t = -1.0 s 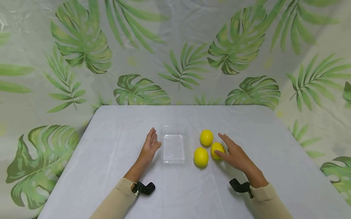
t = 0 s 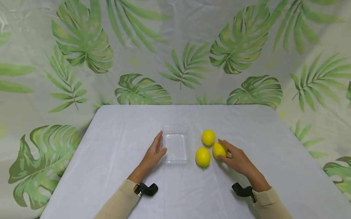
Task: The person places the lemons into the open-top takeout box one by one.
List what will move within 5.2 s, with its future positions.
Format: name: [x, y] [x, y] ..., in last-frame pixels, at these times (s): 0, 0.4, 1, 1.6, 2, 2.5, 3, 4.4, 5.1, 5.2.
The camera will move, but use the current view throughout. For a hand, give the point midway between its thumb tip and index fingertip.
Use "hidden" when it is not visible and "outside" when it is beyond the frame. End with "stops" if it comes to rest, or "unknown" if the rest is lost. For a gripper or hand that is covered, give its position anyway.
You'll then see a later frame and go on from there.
yellow lemon: [219, 151] [218, 151] [221, 152] [219, 147] [213, 144] [203, 141] [190, 142] [172, 151] stops
right hand: [219, 148] [218, 148] [220, 149] [219, 144] [214, 141] [203, 139] [191, 141] [172, 149] stops

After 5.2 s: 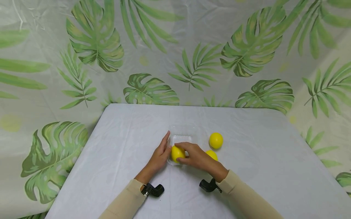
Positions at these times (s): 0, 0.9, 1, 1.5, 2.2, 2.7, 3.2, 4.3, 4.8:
right hand: [179, 151] [178, 151] [177, 151] [178, 151] [187, 148] [199, 146] [208, 150] [210, 156] [210, 158]

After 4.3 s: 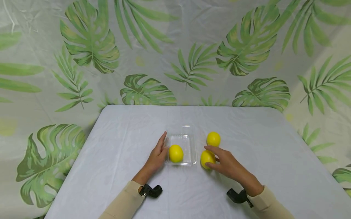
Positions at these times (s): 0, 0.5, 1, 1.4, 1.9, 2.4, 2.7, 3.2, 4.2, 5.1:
yellow lemon: [207, 159] [207, 159] [208, 159] [208, 159] [207, 155] [206, 150] [204, 147] [198, 143] [189, 140] [186, 145]
right hand: [207, 155] [207, 157] [207, 157] [207, 157] [207, 153] [207, 147] [204, 145] [198, 142] [189, 139] [185, 144]

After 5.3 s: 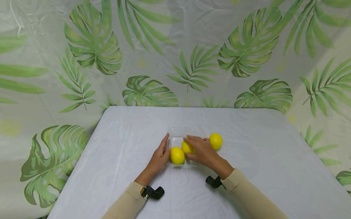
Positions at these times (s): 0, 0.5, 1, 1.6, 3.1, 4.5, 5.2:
right hand: [187, 146] [187, 145] [186, 145] [186, 145] [203, 139] [213, 138] [214, 140]

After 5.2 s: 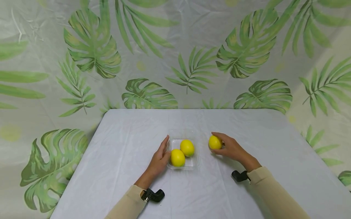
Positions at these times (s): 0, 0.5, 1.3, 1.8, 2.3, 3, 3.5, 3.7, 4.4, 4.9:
yellow lemon: [215, 143] [216, 143] [216, 143] [213, 140] [208, 134] [199, 131] [193, 131] [190, 132] [182, 135] [179, 138]
right hand: [214, 141] [215, 142] [215, 143] [212, 138] [206, 133] [198, 130] [192, 130] [190, 131] [180, 134] [177, 138]

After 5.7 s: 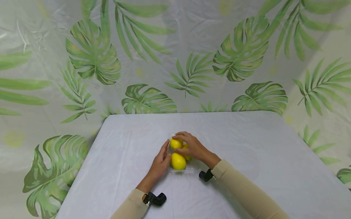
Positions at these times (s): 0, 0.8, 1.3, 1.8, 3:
right hand: [176, 143] [177, 147] [175, 150] [175, 152] [187, 145]

